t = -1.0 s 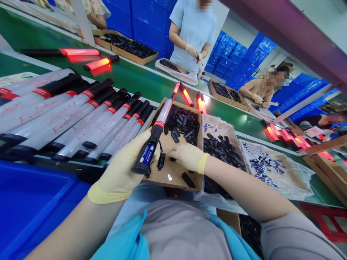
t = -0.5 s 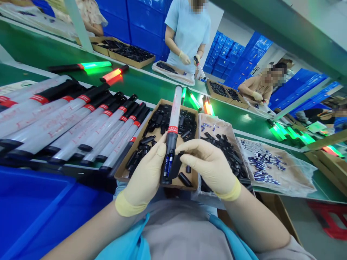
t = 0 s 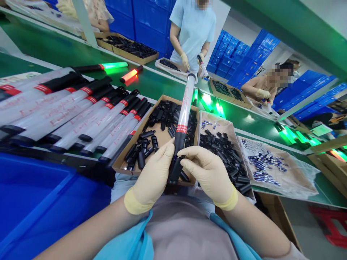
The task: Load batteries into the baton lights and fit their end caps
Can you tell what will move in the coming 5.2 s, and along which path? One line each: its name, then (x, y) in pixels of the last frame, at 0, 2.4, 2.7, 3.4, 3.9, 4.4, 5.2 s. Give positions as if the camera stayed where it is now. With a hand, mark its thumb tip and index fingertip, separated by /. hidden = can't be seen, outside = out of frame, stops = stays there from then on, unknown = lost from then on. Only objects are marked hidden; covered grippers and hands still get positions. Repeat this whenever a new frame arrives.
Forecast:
clear baton light with black handle: (182, 127) outside stops
clear baton light with black handle: (127, 132) (199, 146) (205, 137) (205, 150) (202, 147) (191, 140) (224, 143)
right hand: (183, 161)/(177, 156) (248, 182)/(237, 167) (243, 177)/(235, 163) (262, 165)/(257, 166) (219, 184)/(216, 184) (219, 196)/(204, 187) (221, 182)/(210, 163)

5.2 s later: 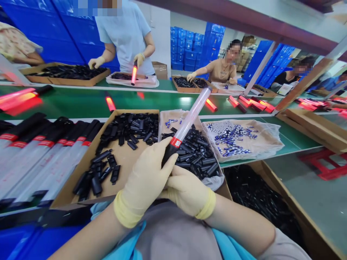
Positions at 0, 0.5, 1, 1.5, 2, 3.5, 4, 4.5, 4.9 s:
clear baton light with black handle: (179, 139) (139, 132) (143, 137) (137, 138) (160, 146) (153, 146) (163, 149) (145, 155) (53, 154)
small blue battery: hidden (176, 160) (154, 172) (145, 175) (155, 171) (138, 168) (152, 174) (99, 180) (43, 187)
small blue battery: hidden hidden hidden hidden hidden hidden (204, 141) (133, 190) (53, 183)
left hand: (175, 154)/(173, 138) (139, 143)/(153, 146) (140, 150)/(155, 143) (135, 146)/(149, 154) (160, 152)/(167, 154) (154, 150)/(153, 157) (165, 160)/(163, 149) (141, 167)/(143, 152) (58, 158)/(64, 160)
right hand: (156, 185)/(150, 168) (176, 164)/(169, 158) (159, 177)/(158, 180) (142, 184)/(143, 179) (223, 143)/(221, 147) (224, 143)/(219, 143) (207, 143)/(206, 146) (139, 185)/(137, 189) (116, 172)/(108, 176)

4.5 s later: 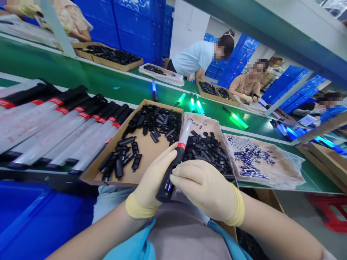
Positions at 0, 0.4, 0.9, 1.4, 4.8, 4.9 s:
clear baton light with black handle: (179, 152) (90, 127) (97, 127) (136, 133) (279, 122) (279, 122)
clear baton light with black handle: (106, 141) (106, 141) (106, 141) (106, 141) (189, 127) (177, 130)
black plastic battery cover: hidden hidden (140, 152) (144, 174) hidden hidden
small blue battery: (140, 165) (95, 156) (110, 166) hidden hidden hidden
small blue battery: (170, 184) (103, 156) (114, 166) hidden hidden hidden
left hand: (173, 162)/(178, 148) (111, 133)/(115, 137) (108, 139)/(118, 128) (145, 145)/(157, 138) (196, 140)/(192, 131) (207, 146)/(203, 140)
right hand: (179, 181)/(172, 184) (149, 160)/(139, 161) (140, 150)/(134, 145) (151, 172)/(143, 165) (223, 172)/(226, 153) (215, 179)/(218, 155)

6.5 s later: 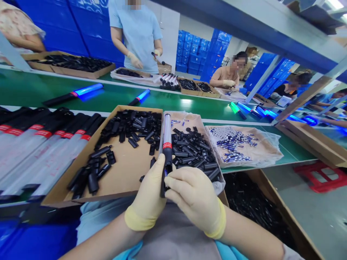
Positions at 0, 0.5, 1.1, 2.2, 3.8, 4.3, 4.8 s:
clear baton light with black handle: (168, 149) (166, 144) (171, 143) (179, 155) hidden (146, 160) (115, 163)
small blue battery: hidden hidden hidden (171, 189) hidden (129, 194) hidden
small blue battery: hidden hidden hidden hidden hidden (149, 182) (95, 207)
left hand: (167, 157)/(170, 157) (166, 151)/(172, 154) (172, 151)/(172, 158) (179, 172)/(173, 160) unknown
right hand: (167, 195)/(162, 184) (219, 141)/(217, 144) (215, 146)/(218, 146) (178, 184)/(172, 186) (177, 179)/(181, 187) (155, 174)/(158, 179) (96, 201)/(107, 200)

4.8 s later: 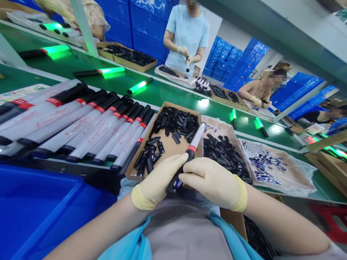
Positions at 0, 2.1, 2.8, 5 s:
clear baton light with black handle: (190, 152) (170, 128) (188, 135) (213, 110)
black plastic battery cover: hidden (192, 157) (201, 156) hidden
small blue battery: hidden (160, 152) (184, 165) hidden
small blue battery: (178, 183) (164, 153) (188, 165) hidden
left hand: (191, 162)/(198, 165) (171, 131)/(169, 144) (188, 141)/(193, 147) (112, 128)/(108, 132)
right hand: (183, 179)/(182, 180) (190, 162)/(195, 155) (208, 148)/(205, 144) unknown

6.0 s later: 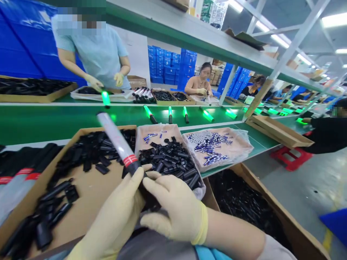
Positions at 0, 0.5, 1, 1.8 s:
clear baton light with black handle: (126, 155) (154, 165) (144, 163) (142, 164)
small blue battery: hidden hidden (161, 191) (152, 192)
left hand: (143, 167)/(151, 166) (154, 173)/(162, 174) (152, 173)/(156, 168) (150, 173)/(154, 171)
right hand: (150, 204)/(147, 181) (204, 155)/(206, 155) (160, 192)/(163, 195) (155, 211)/(150, 203)

